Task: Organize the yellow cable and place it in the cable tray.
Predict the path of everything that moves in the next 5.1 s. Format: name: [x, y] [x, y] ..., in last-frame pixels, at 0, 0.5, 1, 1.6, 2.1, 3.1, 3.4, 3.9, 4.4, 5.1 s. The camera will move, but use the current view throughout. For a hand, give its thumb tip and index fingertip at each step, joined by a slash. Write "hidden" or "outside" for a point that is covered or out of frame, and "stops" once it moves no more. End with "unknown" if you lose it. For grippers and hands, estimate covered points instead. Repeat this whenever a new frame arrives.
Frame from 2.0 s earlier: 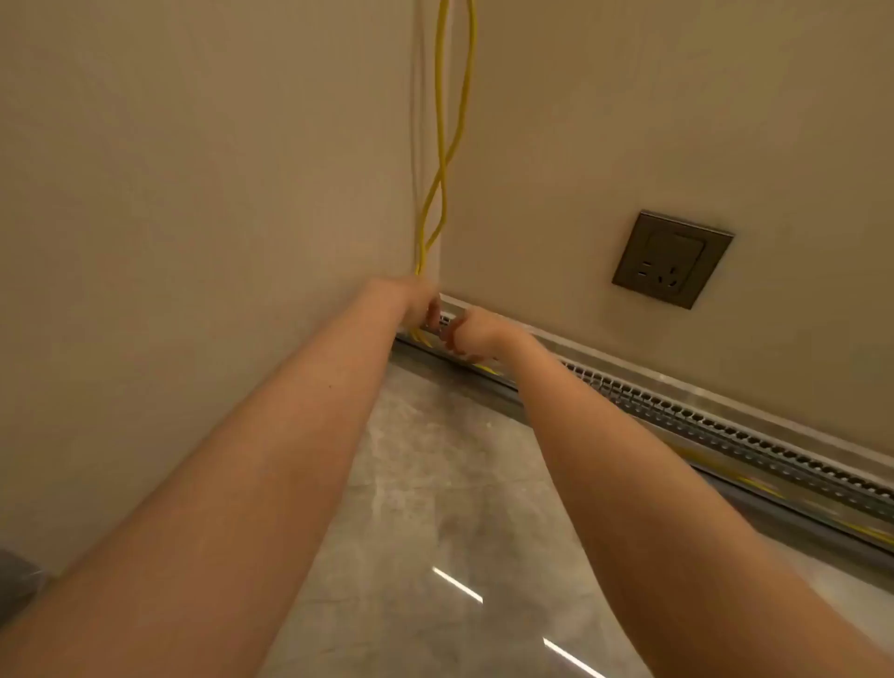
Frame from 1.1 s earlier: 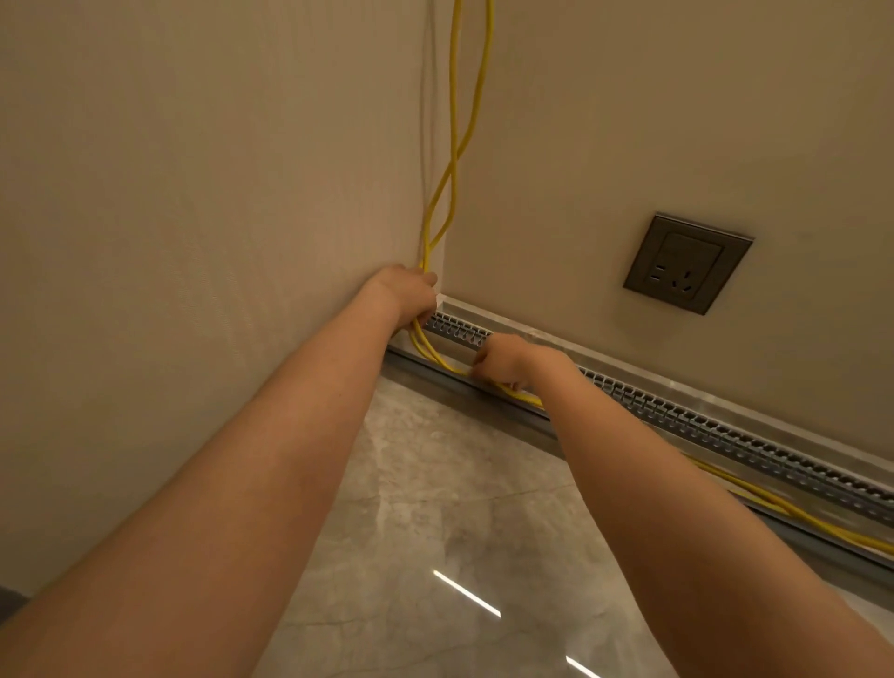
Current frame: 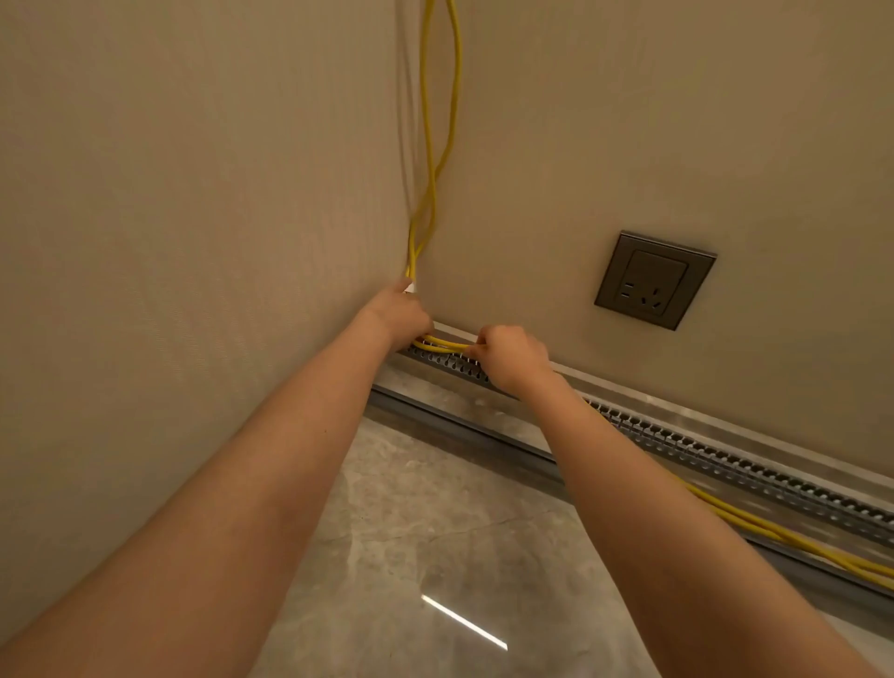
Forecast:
yellow cable: [453, 347] [490, 377] [481, 372] [481, 381] [582, 422] [532, 394] [630, 440] [641, 443] [574, 412] [663, 450]
gray slotted cable tray: [698, 456] [721, 474] [724, 472] [718, 474] [745, 478] [771, 492] [767, 492] [773, 492] [796, 501] [782, 497]
left hand: [406, 324]/[416, 328] [452, 373]/[451, 365] [445, 352]/[449, 352] [431, 351]/[443, 358] [469, 374]/[470, 378] [486, 396]/[486, 376] [497, 398]/[510, 383] [523, 404]/[516, 385] [524, 395]/[517, 387] [523, 389]/[531, 387]
right hand: [468, 345]/[482, 352] [508, 377]/[512, 378] [507, 376]/[504, 377] [504, 380]/[506, 377] [518, 385]/[509, 375] [559, 404]/[538, 386] [549, 409]/[535, 392] [561, 426]/[544, 388] [617, 425]/[592, 408] [594, 413]/[571, 404]

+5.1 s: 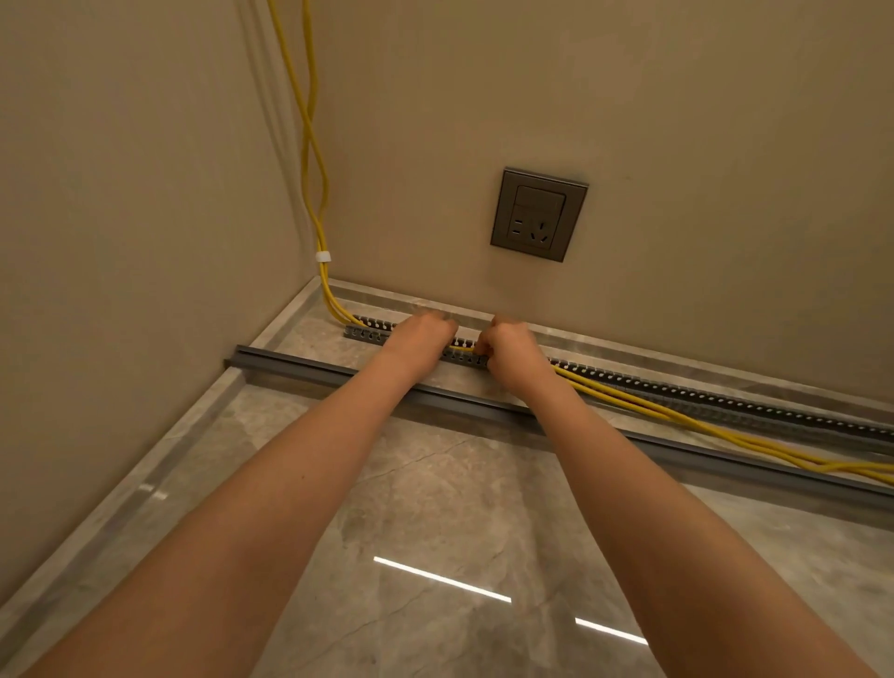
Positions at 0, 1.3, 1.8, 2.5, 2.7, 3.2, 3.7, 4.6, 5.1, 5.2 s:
yellow cable: [562, 373] [512, 357] [616, 386] [598, 378] [567, 372] [567, 372] [662, 394] [664, 400] [667, 385] [665, 384]
gray slotted cable tray: [657, 397] [683, 402] [677, 398] [673, 397] [662, 397] [660, 397] [684, 400] [670, 394] [660, 394] [657, 394]
left hand: [432, 336]/[441, 333] [478, 346]/[480, 339] [521, 358]/[513, 352] [471, 337]/[462, 325] [448, 336]/[438, 324] [452, 357]/[440, 339] [543, 357]/[546, 350] [635, 382]/[640, 376] [628, 365]/[636, 365] [632, 367]/[637, 366]
right hand: [500, 349]/[480, 345] [546, 358]/[532, 351] [551, 363]/[537, 358] [519, 359]/[522, 356] [483, 362]/[483, 352] [481, 373]/[477, 356] [586, 370]/[558, 342] [698, 411]/[681, 373] [706, 398]/[680, 379] [705, 392]/[678, 378]

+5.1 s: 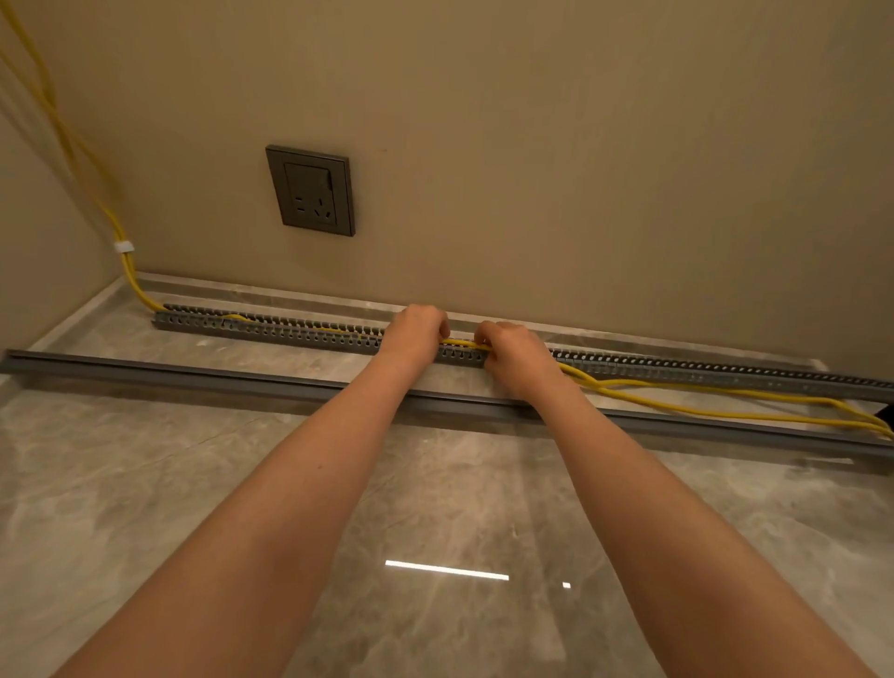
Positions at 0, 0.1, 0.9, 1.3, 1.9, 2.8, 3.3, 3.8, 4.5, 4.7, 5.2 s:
yellow cable: [467, 344] [466, 343] [499, 349] [511, 348] [622, 374] [533, 365] [515, 369] [541, 369] [572, 358] [569, 364] [563, 366]
gray slotted cable tray: [461, 352] [461, 353] [495, 354] [496, 355] [539, 359] [513, 369] [498, 372] [457, 366] stops
left hand: [429, 328]/[443, 328] [434, 330]/[446, 329] [474, 349]/[469, 343] [476, 348]/[470, 346] [528, 356]/[522, 352] [485, 357]/[496, 357] [469, 370]/[480, 368] [523, 360]/[519, 357] [520, 354]/[525, 347] stops
right hand: [496, 351]/[479, 337] [496, 346]/[480, 336] [535, 355]/[510, 336] [561, 348]/[541, 343] [565, 354]/[547, 346] [572, 362]/[555, 354] [553, 363]/[535, 359] [565, 381]/[545, 358] [631, 353]/[610, 347] [626, 366]/[608, 356] [619, 361]/[596, 361]

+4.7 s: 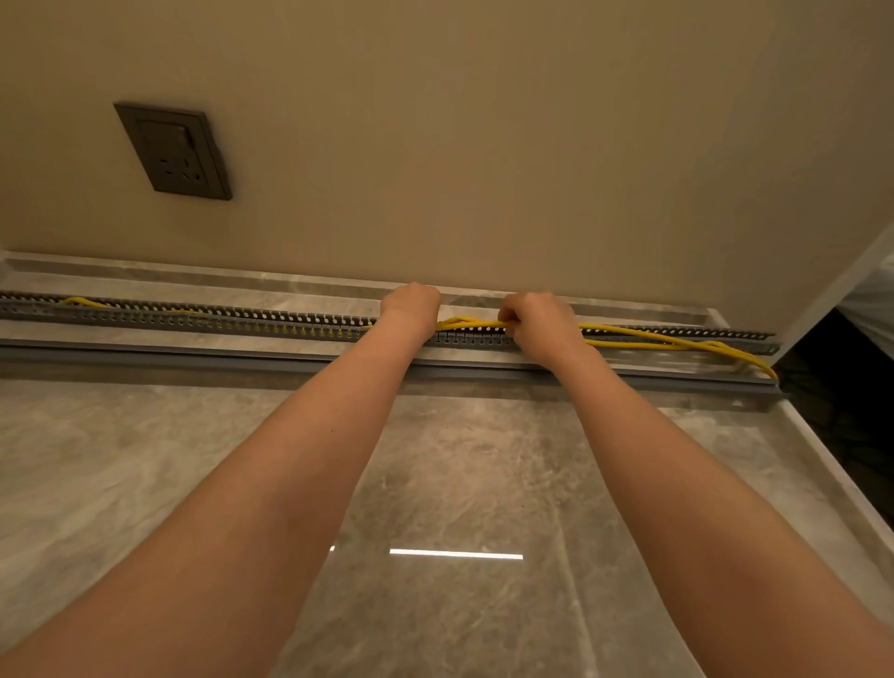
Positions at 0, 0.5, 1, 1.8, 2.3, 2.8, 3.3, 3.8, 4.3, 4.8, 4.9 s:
yellow cable: [464, 323] [458, 325] [459, 325] [384, 323] [391, 324] [422, 320] [443, 323] [448, 324] [456, 324] [485, 327] [486, 327]
gray slotted cable tray: [356, 328] [356, 327] [342, 326] [357, 327] [359, 327] [378, 327] [393, 328] [398, 328] [398, 328] [443, 330] [445, 330]
left hand: [413, 314]/[422, 313] [415, 313]/[427, 309] [421, 314]/[437, 314] [465, 319]/[466, 318] [498, 319]/[495, 321] [515, 315]/[522, 313] [537, 321]/[540, 321] [528, 319]/[535, 319] [546, 327]/[550, 325] [572, 326]/[569, 326] [569, 325]/[566, 325]
right hand: [516, 320]/[502, 313] [509, 316]/[491, 318] [499, 325]/[484, 314] [508, 340]/[488, 331] [555, 329]/[530, 311] [572, 346]/[562, 331] [588, 348]/[557, 323] [598, 358]/[588, 332] [596, 353]/[584, 340] [639, 339]/[604, 327] [651, 338]/[622, 317]

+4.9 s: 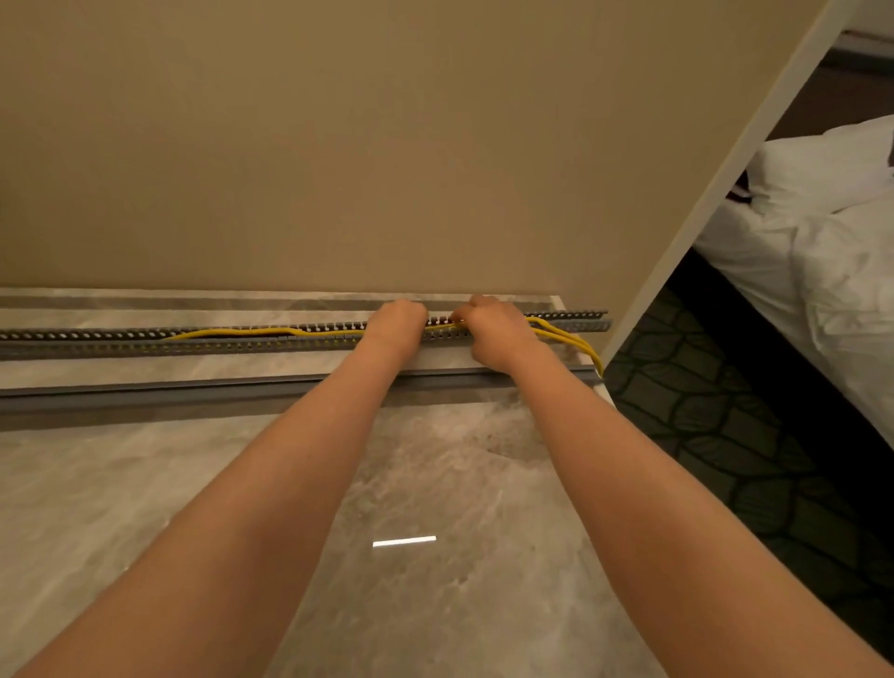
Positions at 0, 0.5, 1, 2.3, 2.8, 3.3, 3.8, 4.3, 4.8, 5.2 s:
yellow cable: [314, 334] [373, 331] [385, 328] [424, 327] [428, 323] [460, 320] [504, 319] [495, 319] [435, 326] [397, 331]
gray slotted cable tray: [265, 341] [302, 340] [313, 339] [346, 338] [348, 335] [371, 334] [408, 331] [392, 333] [367, 333] [330, 336]
left hand: [403, 325]/[407, 323] [483, 310]/[488, 304] [481, 318]/[491, 313] [503, 312]/[507, 311] [511, 315]/[520, 305] [536, 310]/[539, 308] [548, 309]/[555, 299] [543, 316]/[568, 294] [519, 330]/[540, 309] [520, 347]/[528, 309]
right hand: [479, 333]/[458, 312] [524, 322]/[509, 311] [534, 329]/[523, 323] [581, 309]/[569, 304] [573, 369]/[567, 343] [607, 331]/[616, 299] [626, 310]/[616, 306] [629, 328]/[614, 325] [610, 327]/[590, 304] [588, 341]/[581, 316]

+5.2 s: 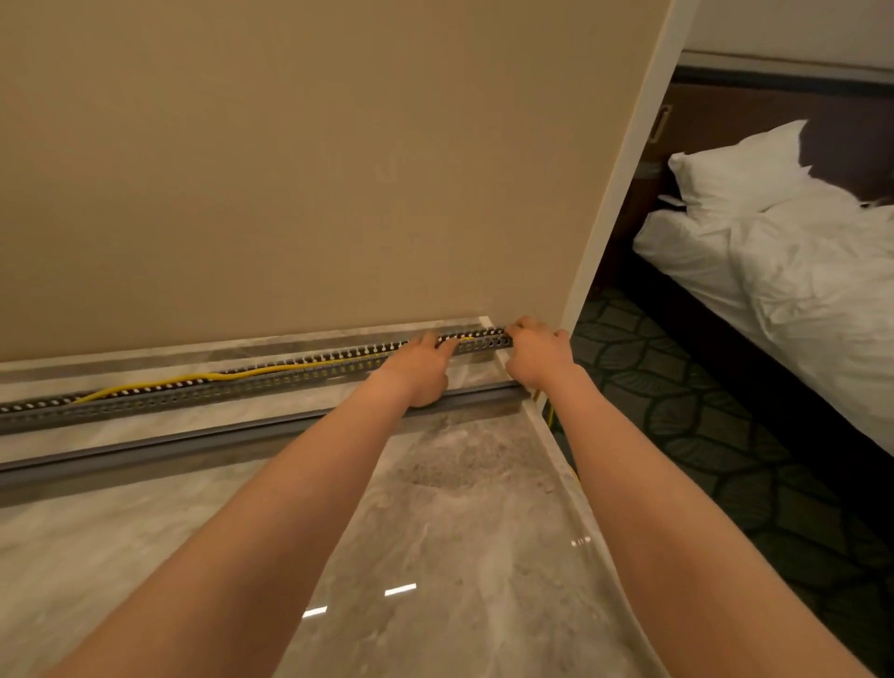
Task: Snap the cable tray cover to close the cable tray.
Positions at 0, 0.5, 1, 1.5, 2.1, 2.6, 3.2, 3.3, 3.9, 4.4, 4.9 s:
yellow cable: [279, 369] [236, 399] [219, 401] stops
gray slotted cable tray: [244, 383] [221, 399] [214, 409] [206, 408] [218, 413] [237, 403] [242, 406] [245, 405] stops
long gray tray cover: [237, 439] [237, 439] [202, 465] [210, 442] [246, 390] [261, 364] [272, 376] [275, 373] [273, 374] [268, 377] [264, 379]
left hand: [445, 371]/[452, 332] [455, 424]/[444, 352] [428, 436]/[432, 364] [424, 400]/[436, 380] [490, 373]/[476, 345] [465, 360]/[451, 342] [456, 356]/[442, 340] [456, 356]/[441, 340] [448, 356]/[435, 336] [444, 358]/[431, 339] [444, 359]/[429, 342]
right hand: [514, 356]/[507, 332] [505, 364]/[493, 356] [477, 396]/[478, 348] [479, 384]/[483, 390] [538, 337]/[527, 348] [523, 336]/[518, 345] [516, 326]/[515, 349] [516, 328]/[512, 350] [508, 335]/[514, 352] [515, 332]/[514, 349] [513, 339]/[504, 358]

